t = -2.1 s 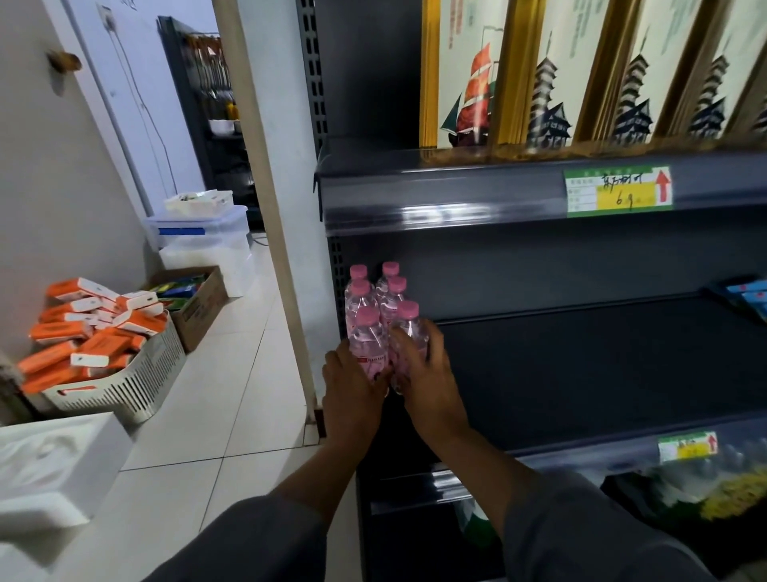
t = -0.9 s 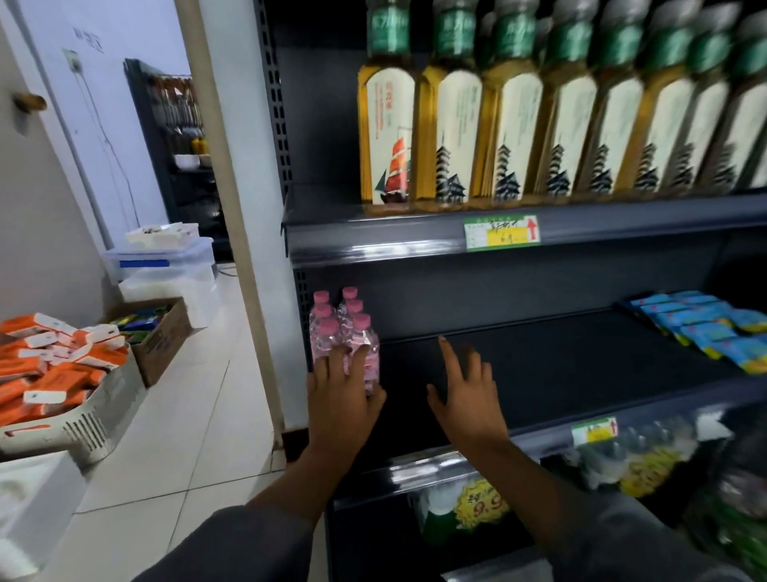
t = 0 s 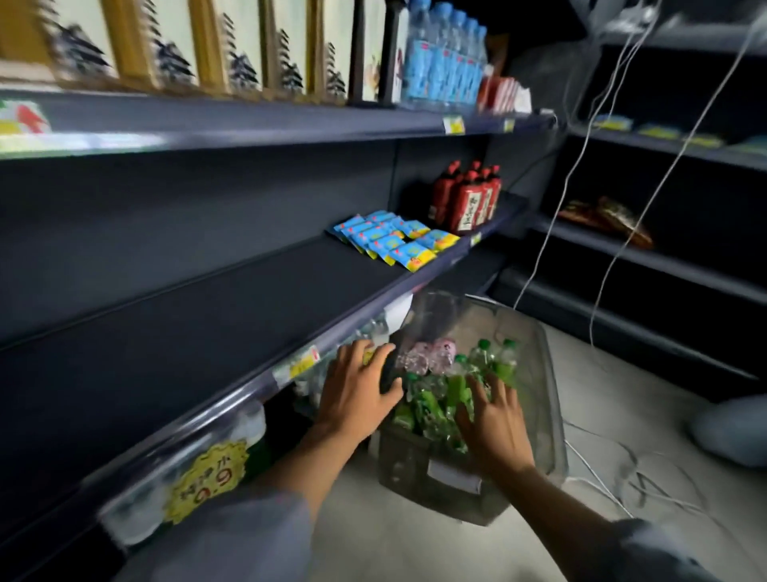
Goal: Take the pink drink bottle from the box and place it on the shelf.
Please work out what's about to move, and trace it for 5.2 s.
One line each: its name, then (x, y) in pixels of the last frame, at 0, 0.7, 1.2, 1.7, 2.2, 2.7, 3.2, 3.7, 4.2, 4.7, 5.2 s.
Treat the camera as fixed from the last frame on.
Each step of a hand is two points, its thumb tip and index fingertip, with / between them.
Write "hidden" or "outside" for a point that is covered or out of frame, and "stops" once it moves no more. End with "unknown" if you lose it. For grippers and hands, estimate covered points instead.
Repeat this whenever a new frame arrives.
pink drink bottle: (416, 358) (416, 358) (423, 351) (422, 353) (417, 359) (417, 362) (415, 317) (313, 278) outside outside outside
pink drink bottle: (442, 355) (442, 355) (446, 345) (447, 349) (444, 349) (449, 356) (481, 342) (397, 281) (67, 367) outside outside
left hand: (396, 381)/(388, 352) (438, 360)/(442, 328) (428, 356)/(426, 340) (432, 365)/(428, 350) (445, 379)/(434, 355) (445, 361)/(435, 359) (430, 357)/(433, 303) (346, 361)/(317, 258) (19, 482)/outside outside outside
right hand: (456, 405)/(470, 373) (451, 366)/(462, 344) (439, 357)/(437, 346) (437, 351)/(442, 351) (437, 356)/(456, 350) (453, 362)/(478, 366) (455, 370)/(511, 319) (358, 324)/(423, 251) (71, 423)/(108, 305) outside outside

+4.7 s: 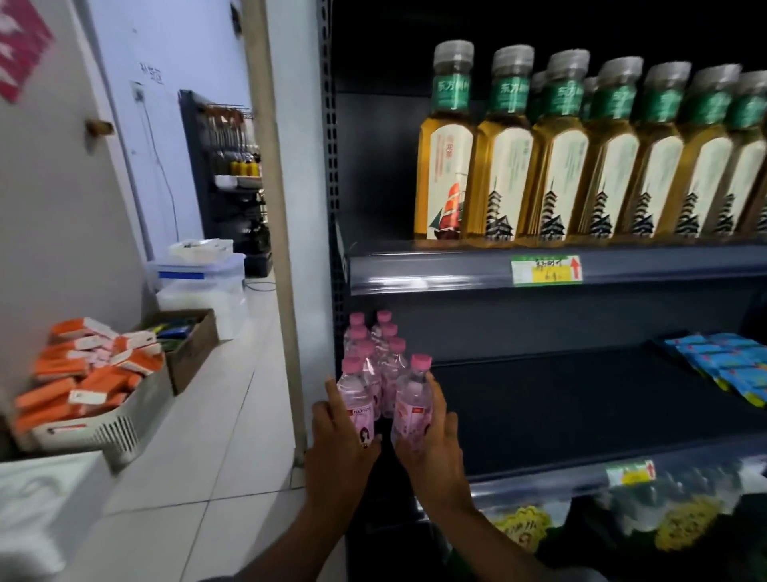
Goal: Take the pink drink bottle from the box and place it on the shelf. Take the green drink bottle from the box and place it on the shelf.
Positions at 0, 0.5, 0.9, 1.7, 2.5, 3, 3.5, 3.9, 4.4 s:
pink drink bottle: (412, 404) (397, 415) (400, 415) (403, 402) stops
left hand: (393, 431)/(328, 380) (391, 440)/(354, 407) (383, 435)/(366, 412) (385, 420)/(375, 388) (420, 436)/(409, 392) (600, 469)/(591, 418) outside outside outside
right hand: (389, 427)/(434, 374) (379, 443)/(415, 392) (384, 449)/(419, 397) (393, 441)/(398, 384) (440, 435)/(466, 388) (658, 482)/(672, 447) outside outside outside

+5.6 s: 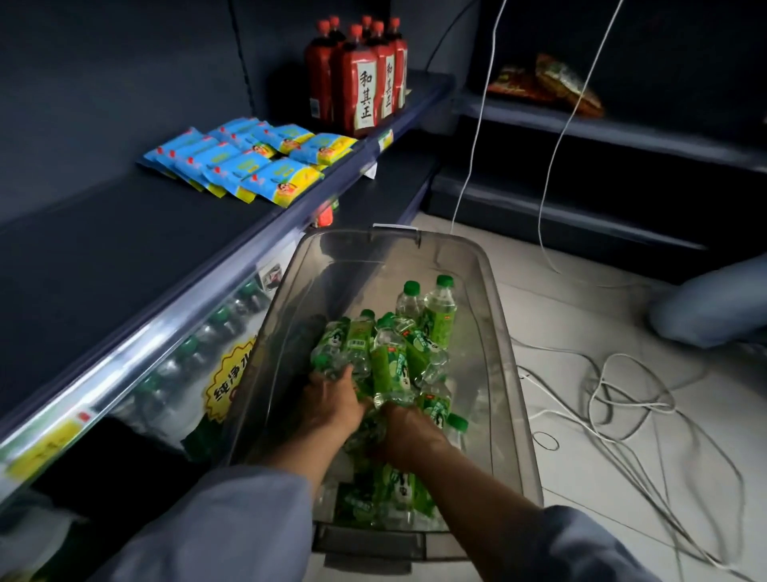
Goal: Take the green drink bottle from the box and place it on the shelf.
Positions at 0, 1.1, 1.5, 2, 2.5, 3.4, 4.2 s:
green drink bottle: (342, 402) (310, 385) (67, 485) hidden hidden hidden hidden
green drink bottle: (389, 432) (420, 378) (261, 434) hidden hidden hidden hidden
left hand: (370, 398)/(350, 363) (358, 387)/(343, 324) (226, 403)/(167, 294) outside unknown
right hand: (368, 450)/(379, 426) (386, 384)/(395, 313) (297, 369)/(293, 276) outside outside outside outside

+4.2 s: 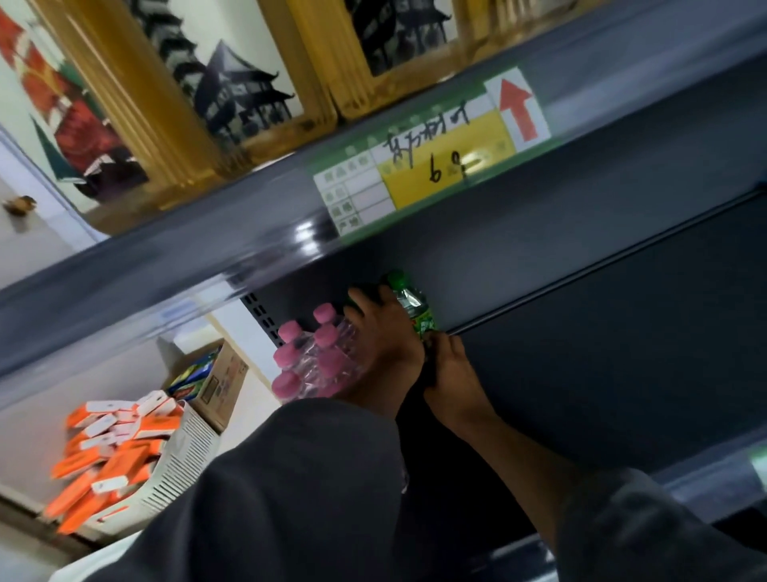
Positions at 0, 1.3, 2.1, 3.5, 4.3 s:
green drink bottle: (372, 306) (369, 331) stops
left hand: (399, 334)/(383, 294) outside outside outside outside
right hand: (428, 377)/(423, 344) outside outside outside unknown

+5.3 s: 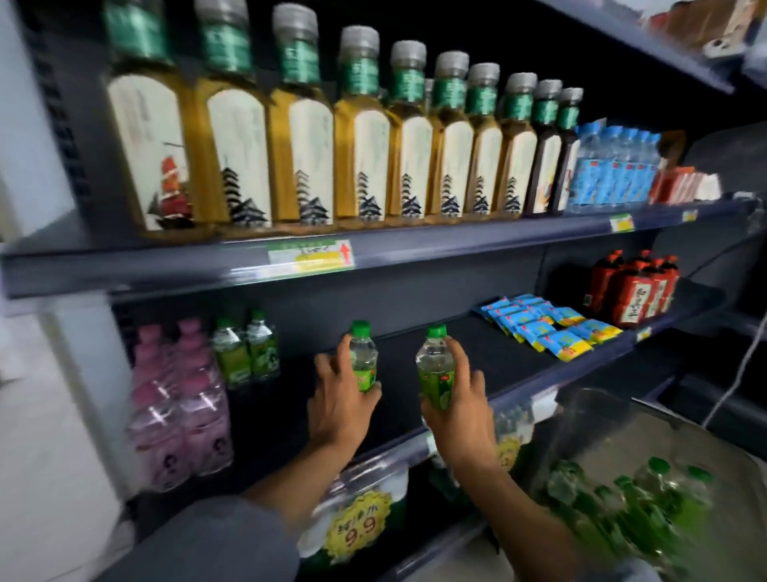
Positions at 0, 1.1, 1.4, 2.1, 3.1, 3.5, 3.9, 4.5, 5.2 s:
green drink bottle: (361, 360) (263, 376) (256, 391) (242, 398) (234, 386) (228, 362) stops
green drink bottle: (436, 370) (297, 379) (296, 383) (273, 371) (265, 363) (264, 359) stops
left hand: (380, 386)/(345, 338) (285, 398)/(234, 362) (266, 403)/(251, 341) (242, 381)/(246, 331) (235, 369)/(241, 318) (313, 378)/(309, 343) (480, 412)/(483, 361) (573, 483)/(574, 441) (565, 514)/(564, 494)
right hand: (426, 404)/(449, 338) (279, 400)/(317, 353) (292, 412)/(311, 373) (285, 411)/(282, 387) (284, 402)/(287, 377) (340, 389)/(362, 371) (485, 419)/(510, 390) (604, 506)/(620, 465) (597, 542)/(592, 522)

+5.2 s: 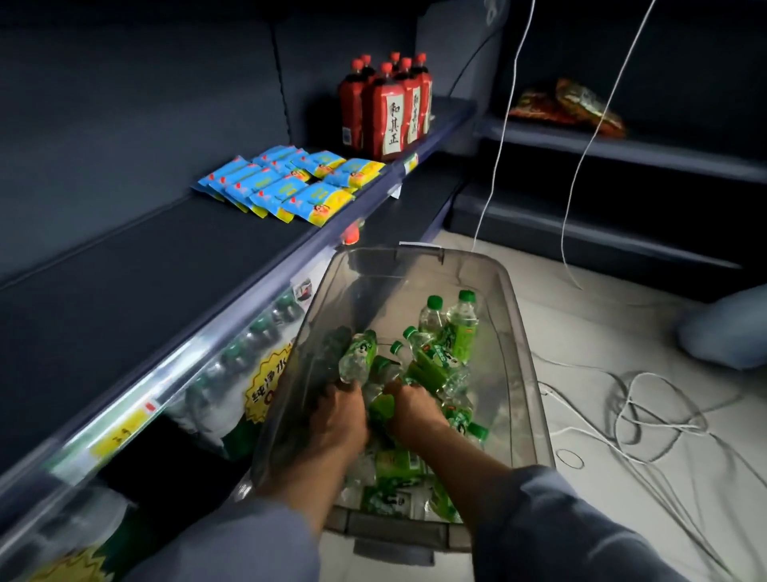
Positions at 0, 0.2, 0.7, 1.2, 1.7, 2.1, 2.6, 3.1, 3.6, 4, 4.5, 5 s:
green drink bottle: hidden hidden (359, 420) (365, 397) (351, 384) (236, 347) outside outside outside outside outside hidden
green drink bottle: (383, 402) (383, 402) (396, 391) (389, 383) (408, 395) (377, 348) outside outside outside outside outside outside
left hand: (353, 410)/(352, 384) (349, 395)/(351, 386) (382, 445)/(359, 407) (371, 422)/(355, 376) (365, 422)/(334, 333) (280, 385)/(200, 311) outside outside unknown
right hand: (390, 419)/(385, 396) (383, 423)/(390, 402) (396, 416)/(400, 402) (377, 432)/(384, 372) (392, 429)/(421, 348) (344, 387)/(421, 290) outside outside outside outside outside outside

